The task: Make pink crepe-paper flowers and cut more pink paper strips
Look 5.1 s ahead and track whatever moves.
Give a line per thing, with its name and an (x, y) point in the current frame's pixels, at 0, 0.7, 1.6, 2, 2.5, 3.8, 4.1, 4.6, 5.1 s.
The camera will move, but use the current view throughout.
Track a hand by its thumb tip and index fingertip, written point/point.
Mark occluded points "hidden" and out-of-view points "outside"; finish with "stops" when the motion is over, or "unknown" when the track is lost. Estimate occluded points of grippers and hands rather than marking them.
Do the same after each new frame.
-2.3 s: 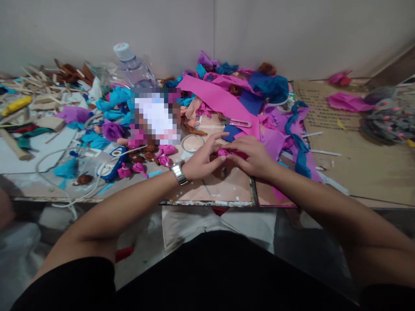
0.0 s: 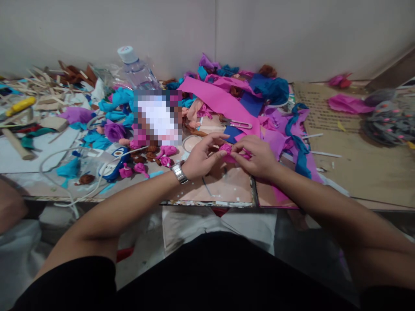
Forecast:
left hand: (228, 153)/(228, 137) (230, 154)/(227, 145) stops

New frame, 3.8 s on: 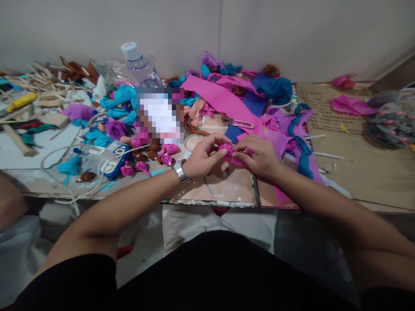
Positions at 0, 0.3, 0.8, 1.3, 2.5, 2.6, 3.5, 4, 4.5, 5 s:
right hand: (232, 154)/(234, 154) (232, 155)/(235, 154) (233, 153)/(236, 153) (232, 153)/(233, 153) (230, 155)/(230, 147) (231, 157)/(224, 146) (234, 152)/(232, 143) (236, 149)/(236, 141) (238, 148)/(238, 140) (232, 155)/(229, 146)

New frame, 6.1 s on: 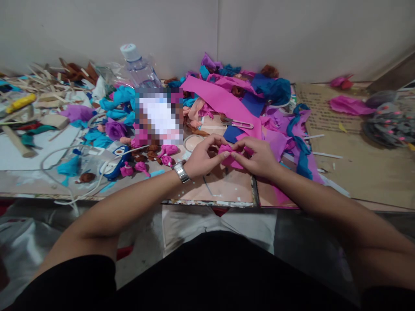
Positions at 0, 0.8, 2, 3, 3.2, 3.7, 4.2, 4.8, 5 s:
pink crepe-paper flower: (227, 154) (227, 154) (226, 151) (224, 156) (226, 156) (225, 158) (225, 161) (231, 145) (232, 143)
left hand: (231, 153)/(226, 146) (229, 154)/(229, 148) (227, 147)/(225, 142) (228, 153)/(230, 135) (228, 156)/(231, 137) (229, 158)/(232, 137) (229, 163)/(234, 136) (231, 152)/(222, 141) (230, 149)/(221, 152)
right hand: (231, 154)/(233, 152) (230, 155)/(234, 155) (230, 156)/(233, 149) (230, 155)/(231, 153) (231, 155)/(232, 155) (230, 157)/(232, 158) (229, 161)/(221, 150) (232, 152)/(234, 142) (231, 152)/(235, 142)

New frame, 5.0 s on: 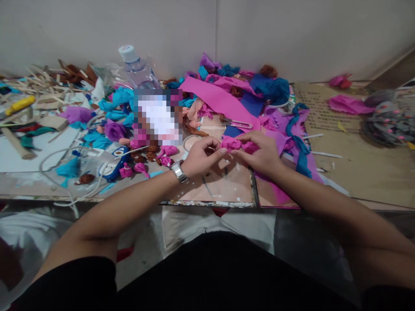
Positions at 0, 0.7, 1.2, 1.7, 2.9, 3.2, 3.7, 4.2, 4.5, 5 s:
pink crepe-paper flower: (231, 143) (231, 147) (230, 145) (230, 145) (227, 153) (228, 148) (229, 146) stops
left hand: (229, 149)/(220, 153) (227, 146)/(219, 147) (225, 141)/(219, 147) (226, 147)/(219, 139) (224, 155)/(224, 163) (226, 152)/(225, 145) (226, 147)/(222, 144) (231, 156)/(225, 148) (230, 151)/(223, 150) (229, 149)/(219, 150)
right hand: (230, 152)/(234, 143) (229, 154)/(231, 144) (232, 150)/(234, 140) (232, 150)/(232, 142) (230, 158)/(225, 147) (232, 153)/(229, 141) (233, 150)/(231, 139) (232, 150)/(230, 140) (231, 151)/(229, 141) (231, 154)/(228, 142)

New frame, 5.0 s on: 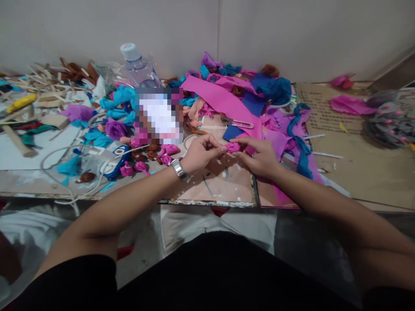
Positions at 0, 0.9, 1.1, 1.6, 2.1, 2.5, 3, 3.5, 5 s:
pink crepe-paper flower: (233, 148) (233, 149) (234, 153) (236, 158) (236, 157) (238, 153) (238, 154) (236, 157) (237, 153)
left hand: (230, 149)/(220, 149) (232, 153)/(228, 155) (233, 155)/(228, 157) (235, 159)/(228, 164) (236, 156)/(227, 164) (233, 159)/(230, 155) (232, 157)/(227, 164) (233, 157)/(225, 166) (232, 156)/(230, 160)
right hand: (232, 153)/(229, 142) (231, 155)/(228, 144) (229, 164)/(226, 149) (230, 164)/(227, 158) (230, 165)/(228, 157) (230, 161)/(230, 154) (229, 160)/(228, 154) (229, 163)/(229, 156) (228, 158)/(229, 152)

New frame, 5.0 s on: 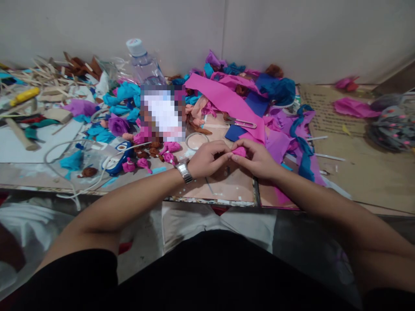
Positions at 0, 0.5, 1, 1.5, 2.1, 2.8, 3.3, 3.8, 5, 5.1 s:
pink crepe-paper flower: (239, 152) (240, 154) (238, 156) (239, 158) (226, 144) (220, 126) (217, 123) (221, 127) (225, 131) (225, 131)
thin roll of white tape: (198, 141) (198, 141) (198, 141) (198, 141) (198, 141) (216, 155) (225, 149) (236, 138) stops
left hand: (234, 155)/(232, 159) (236, 154)/(228, 163) (236, 157)/(226, 164) (239, 158)/(230, 167) (224, 145)/(219, 153) (215, 129)/(218, 139) (211, 126)/(215, 138) (216, 128)/(217, 140) (223, 132)/(222, 144) (223, 131)/(221, 143)
right hand: (231, 157)/(231, 152) (233, 159)/(232, 154) (231, 163)/(230, 153) (233, 162)/(230, 155) (234, 156)/(234, 138) (229, 168)/(219, 163) (234, 153)/(233, 154) (248, 141)/(247, 153) (238, 148)/(240, 150) (239, 150)/(242, 154)

